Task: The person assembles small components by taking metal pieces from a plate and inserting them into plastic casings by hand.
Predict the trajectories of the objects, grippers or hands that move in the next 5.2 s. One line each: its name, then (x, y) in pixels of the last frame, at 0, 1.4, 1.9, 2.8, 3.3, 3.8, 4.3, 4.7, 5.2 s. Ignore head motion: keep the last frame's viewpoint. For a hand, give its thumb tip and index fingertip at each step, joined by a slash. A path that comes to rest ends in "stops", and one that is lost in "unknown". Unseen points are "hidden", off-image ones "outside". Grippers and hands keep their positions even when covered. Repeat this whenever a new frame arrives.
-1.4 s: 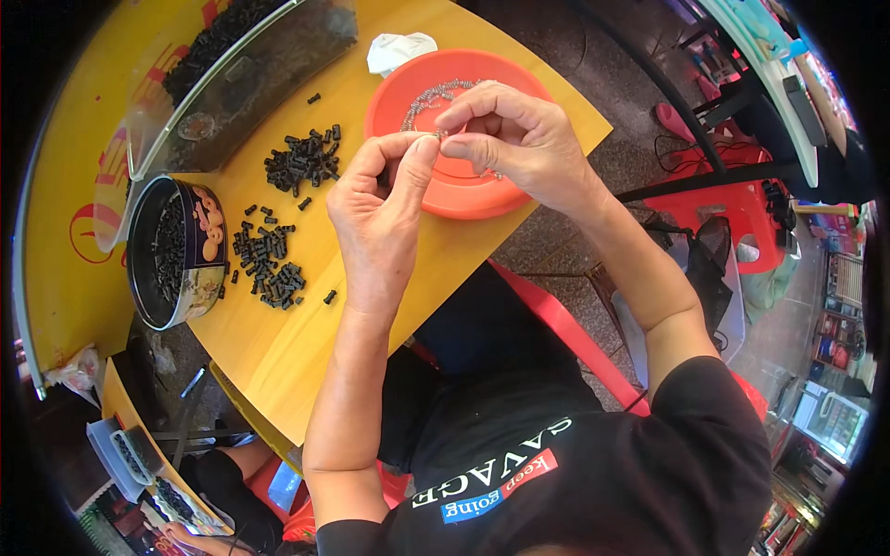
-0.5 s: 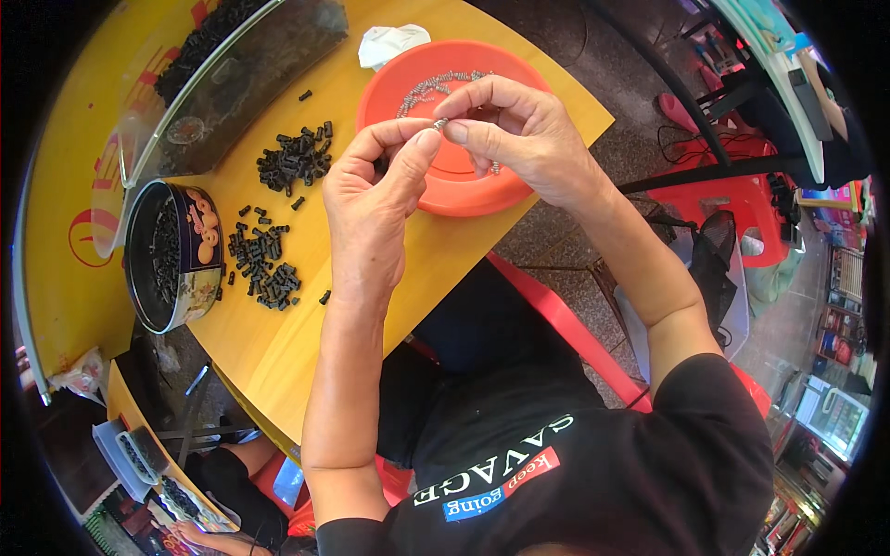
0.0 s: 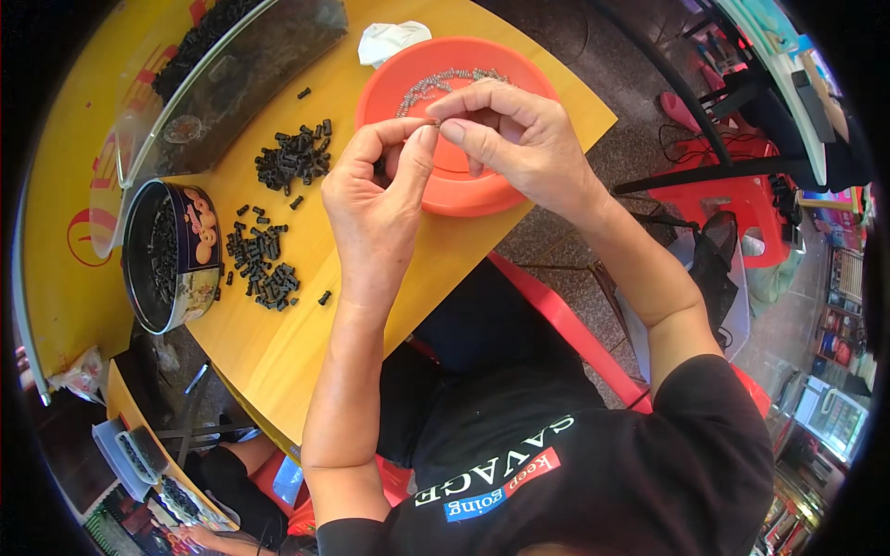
small metal spring: (435, 124) (433, 114) (435, 112) (440, 122) (436, 119) (446, 103) (411, 157) (348, 248) hidden
black plastic casing: hidden hidden hidden hidden hidden hidden (320, 193) (342, 249) (352, 275)
left hand: (426, 132)/(428, 130) (423, 130)/(420, 120) (425, 134)/(419, 119) (438, 133)/(427, 122) (438, 134)/(431, 121) (417, 137)/(408, 128) (340, 188)/(334, 136) (345, 254)/(296, 185) (348, 282)/(300, 208)
right hand: (450, 128)/(438, 115) (457, 115)/(437, 125) (448, 112)/(440, 121) (457, 123)/(444, 126) (448, 125)/(448, 117) (461, 112)/(466, 103) (427, 164)/(423, 153) (371, 238)/(372, 224) (366, 282)/(365, 262)

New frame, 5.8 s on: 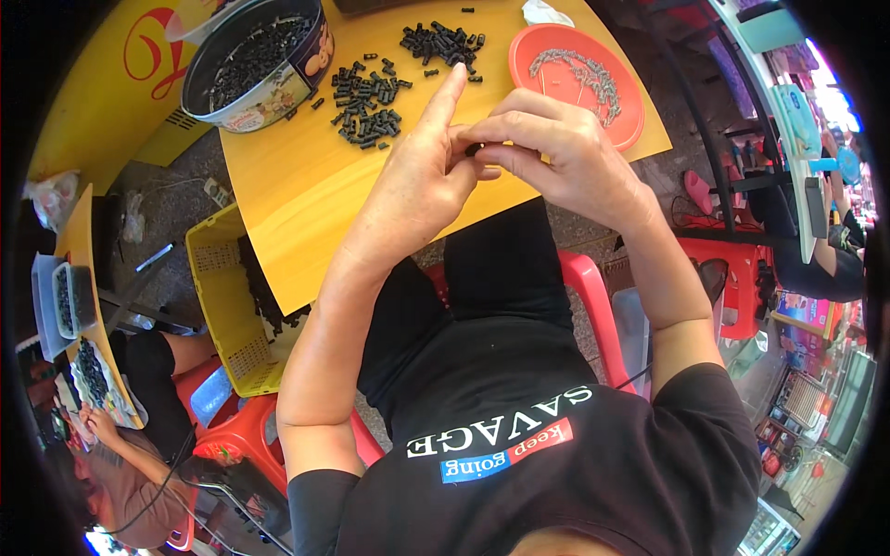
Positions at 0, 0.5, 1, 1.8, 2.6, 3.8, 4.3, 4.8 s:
black plastic casing: (471, 149) (452, 165) (449, 171) (448, 169) (442, 160) (436, 166) (438, 164) (448, 173)
black plastic plunger: (476, 79) (476, 79) (476, 79) (455, 89) (444, 153) (438, 168) (441, 163) (454, 168)
left hand: (475, 158)/(456, 74) (456, 173)/(460, 159) (446, 178)/(448, 166) (444, 178)/(449, 165) (441, 170)/(442, 159) (434, 169)/(441, 159) (436, 175)/(437, 155) (448, 188)/(446, 166)
right hand: (492, 156)/(480, 136) (471, 166)/(467, 153) (499, 71)/(504, 66) (464, 90)/(471, 83) (465, 145)/(454, 141) (451, 158)/(441, 154) (458, 146)/(446, 185) (465, 148)/(456, 183)

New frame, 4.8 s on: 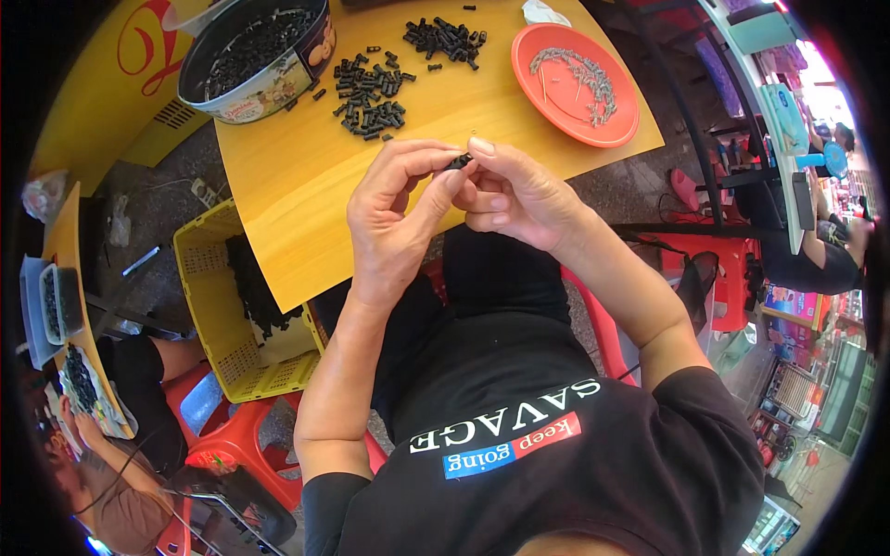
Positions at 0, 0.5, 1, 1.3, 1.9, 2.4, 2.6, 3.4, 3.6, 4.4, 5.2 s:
black plastic casing: (456, 164) (468, 184) (463, 182) (460, 179) (466, 182) (463, 179) (464, 178) (465, 175) (466, 175) (484, 180) (490, 196)
black plastic plunger: (467, 157) (489, 170) (483, 170) (478, 170) (482, 176) (474, 173) (477, 171) (485, 166) (486, 166) (501, 172) (504, 198)
left hand: (456, 179)/(455, 157) (471, 195)/(460, 167) (469, 196)/(455, 180) (465, 191)/(451, 175) (471, 198)/(461, 184) (468, 191)/(460, 176) (469, 192)/(463, 178) (470, 190)/(460, 176) (468, 188)/(460, 173) (482, 198)/(483, 170) (488, 213)/(491, 188)
right hand: (474, 140)/(463, 174) (495, 137)/(461, 200) (487, 176)/(487, 146) (480, 177)/(493, 160) (486, 183)/(501, 160) (476, 182)/(495, 165) (479, 184)/(495, 165) (495, 169)/(500, 149) (496, 160)/(503, 150) (518, 160)/(471, 192) (517, 184)/(505, 208)

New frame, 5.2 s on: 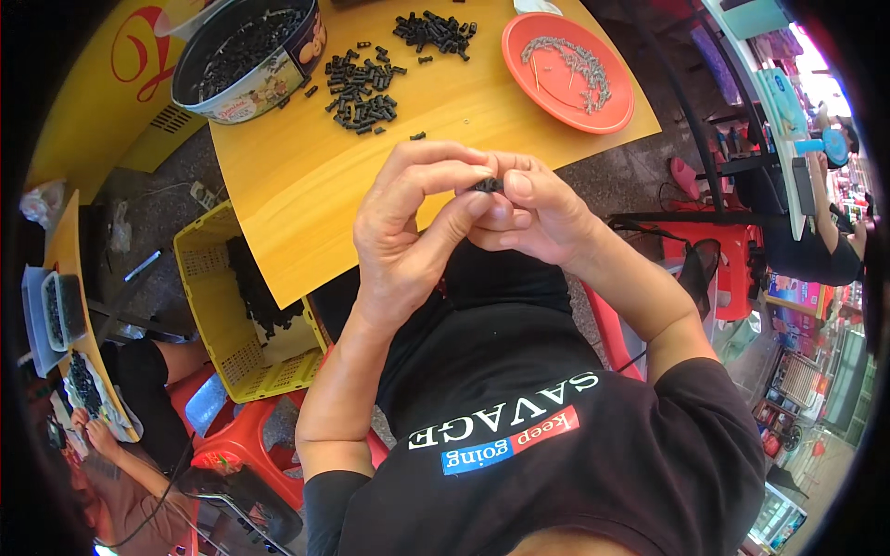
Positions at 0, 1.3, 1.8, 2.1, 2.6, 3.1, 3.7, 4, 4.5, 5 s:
black plastic casing: (483, 185) hidden hidden hidden hidden hidden hidden hidden hidden (421, 140)
black plastic plunger: hidden hidden hidden hidden (450, 63) (447, 77) (471, 123) (455, 136) hidden hidden
left hand: (482, 201)/(483, 176) (485, 317)/(545, 284) (740, 471)/(777, 503) (747, 490)/(751, 540) (765, 544)/outside (734, 542)/outside (471, 143)/(457, 120) (450, 145)/(442, 127) (402, 143)/(386, 116) (418, 151)/(414, 129)
right hand: (510, 171)/(498, 196) (462, 37)/(456, 25) (462, 54)/(447, 45) (461, 57)/(453, 48) (463, 62)/(461, 52) (457, 71)/(447, 66) (490, 117)/(472, 114) (470, 137)/(459, 128) (392, 104)/(377, 63) (551, 73)/(551, 68)

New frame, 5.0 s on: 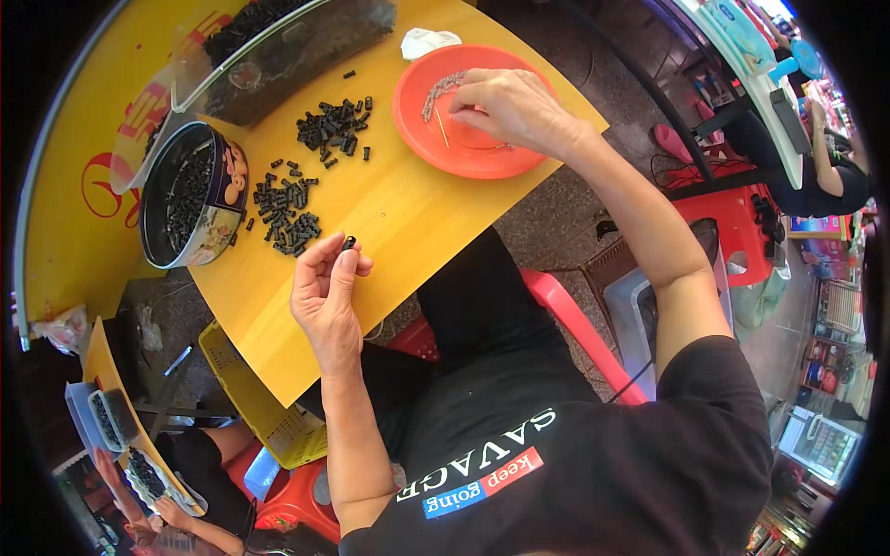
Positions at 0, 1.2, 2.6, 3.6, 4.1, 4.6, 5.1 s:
black plastic casing: (348, 243) (374, 250) (339, 264) (354, 268) (359, 267) (370, 287) (381, 295)
black plastic plunger: (367, 153) (367, 153) (339, 247) (358, 266) (369, 257) (381, 278) (389, 286)
left hand: (348, 256)/(339, 235) (370, 262)/(373, 241) (335, 280)/(335, 256) (354, 280)/(351, 259) (352, 283)/(350, 261) (386, 296)/(367, 275) (387, 310)/(376, 293)
right hand: (464, 112)/(464, 105) (389, 249)/(372, 230) (349, 247)/(341, 240) (365, 262)/(361, 253) (384, 233)/(376, 270) (389, 258)/(383, 294) (392, 262)/(385, 299)

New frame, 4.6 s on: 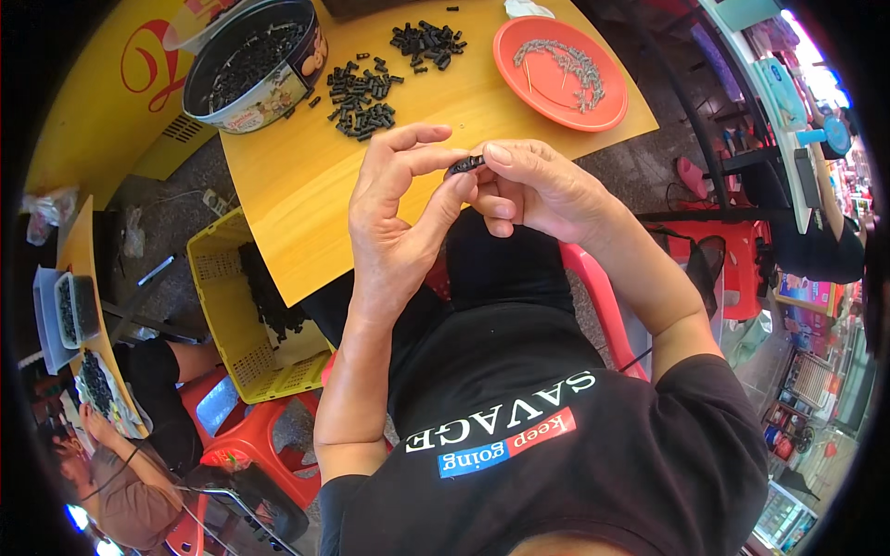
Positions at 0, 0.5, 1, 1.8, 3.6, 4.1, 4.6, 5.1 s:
red plastic plate: (560, 74) (560, 74) (560, 74) (560, 74) (586, 78) (585, 77) (587, 79) (567, 72)
black plastic casing: (460, 167) (476, 173) (481, 183) (250, 229) hidden hidden hidden hidden
black plastic plunger: (477, 160) (490, 165) (493, 180) hidden hidden hidden hidden hidden
black plastic casing: hidden hidden hidden hidden (511, 44) (511, 44) (491, 70) (466, 105)
left hand: (471, 182)/(461, 155) (475, 192)/(474, 168) (478, 194)/(478, 170) (257, 239)/(251, 229) (210, 295)/(208, 292) (497, 45)/(505, 34) (487, 69)/(498, 62) (464, 118)/(467, 99)
right hand: (495, 141)/(469, 179) (501, 143)/(474, 181) (505, 156)/(493, 187) (525, 118)/(534, 89) (584, 133)/(589, 120) (577, 135)/(583, 122) (579, 137)/(584, 123) (553, 131)/(564, 115)

